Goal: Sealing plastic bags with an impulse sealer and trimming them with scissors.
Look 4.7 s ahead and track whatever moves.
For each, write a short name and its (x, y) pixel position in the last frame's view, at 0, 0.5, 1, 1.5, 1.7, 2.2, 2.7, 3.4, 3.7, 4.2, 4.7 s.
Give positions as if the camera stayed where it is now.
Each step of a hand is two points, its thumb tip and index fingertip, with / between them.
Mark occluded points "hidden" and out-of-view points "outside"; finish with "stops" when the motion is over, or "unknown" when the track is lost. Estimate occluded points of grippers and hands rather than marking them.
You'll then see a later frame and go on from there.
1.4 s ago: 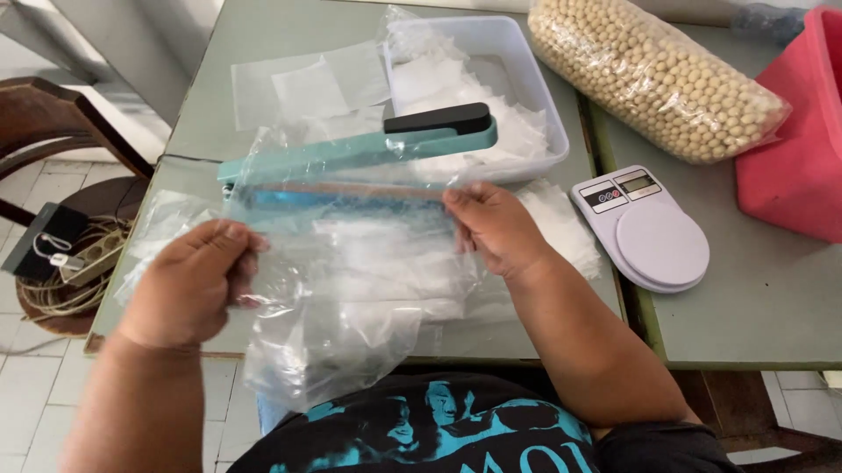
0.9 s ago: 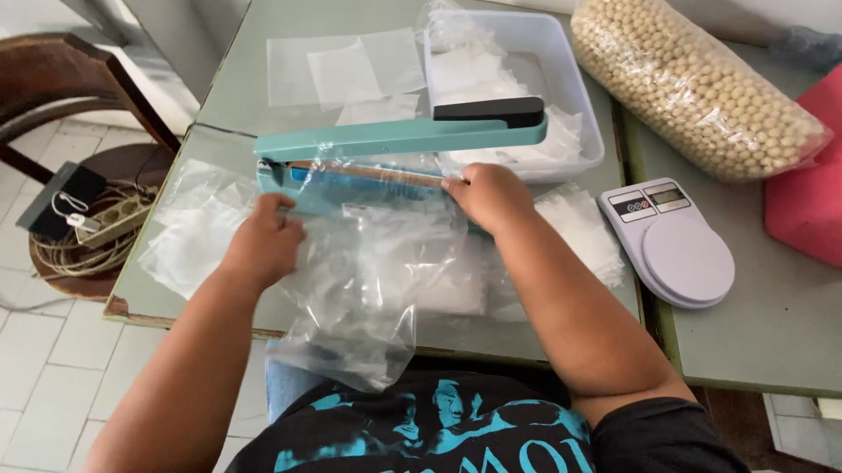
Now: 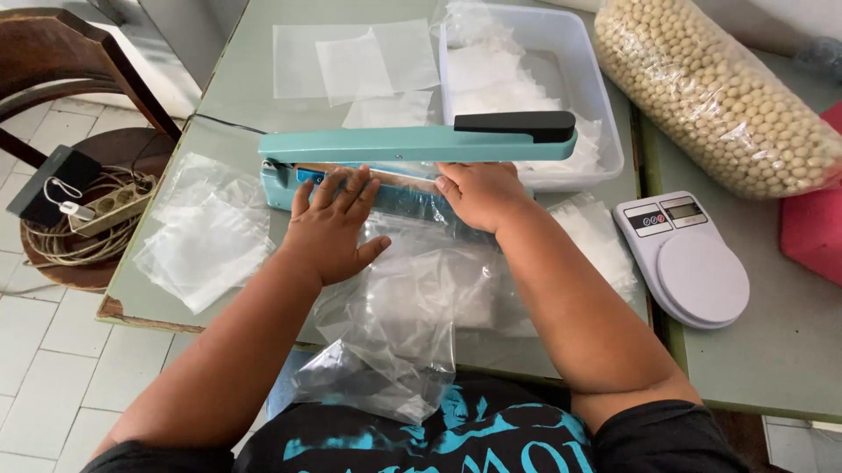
teal impulse sealer: (408, 171) (408, 171) (405, 174) (397, 184) stops
left hand: (388, 242)/(373, 184) (379, 226)/(362, 170) (382, 224)/(364, 169) (338, 198)/(306, 192) (338, 206)/(322, 214) (318, 221)/(334, 219) (321, 224)/(330, 226) stops
right hand: (443, 178)/(438, 160) (419, 213)/(416, 173) (479, 156)/(500, 110) (479, 180)/(502, 164) (475, 189)/(498, 181) (475, 196)/(496, 185) stops

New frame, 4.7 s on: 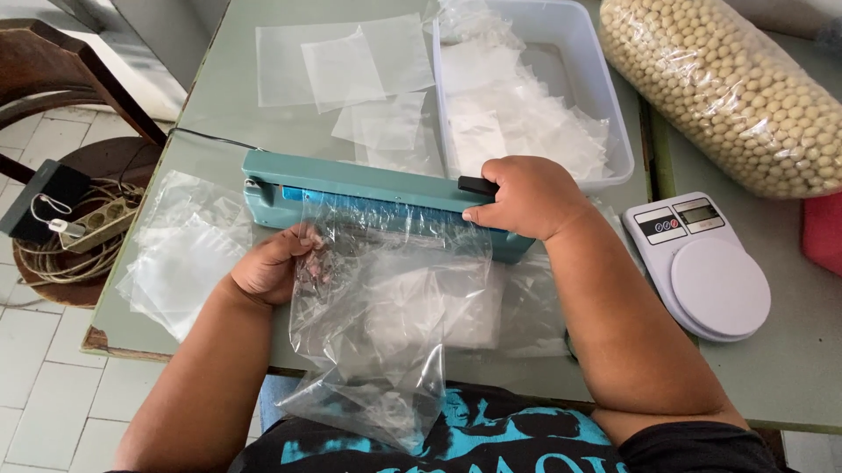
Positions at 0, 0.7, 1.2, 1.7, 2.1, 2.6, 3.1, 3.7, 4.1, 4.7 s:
large clear plastic bag: (382, 313) (385, 317) (386, 313) (388, 313) (388, 312) (392, 323) (418, 344) (449, 356) (431, 321) (400, 332)
teal impulse sealer: (387, 200) (388, 203) (387, 199) (402, 187) stops
left hand: (310, 244)/(319, 244) (315, 228)/(333, 242) (320, 234)/(334, 247) (321, 237)/(337, 251) (322, 237)/(340, 248) (324, 240)/(344, 251) (337, 301)/(365, 288) (414, 280)/(383, 298) (513, 402)/(457, 388) (501, 370)/(486, 375)
right hand: (474, 213)/(496, 201) (473, 210)/(485, 190) (483, 196)/(490, 174) (645, 152)/(652, 136) (472, 199)/(480, 193) (499, 197)/(498, 206) (575, 337)/(585, 334) (582, 355)/(545, 347) (538, 322)/(520, 326) (499, 419)/(507, 351)

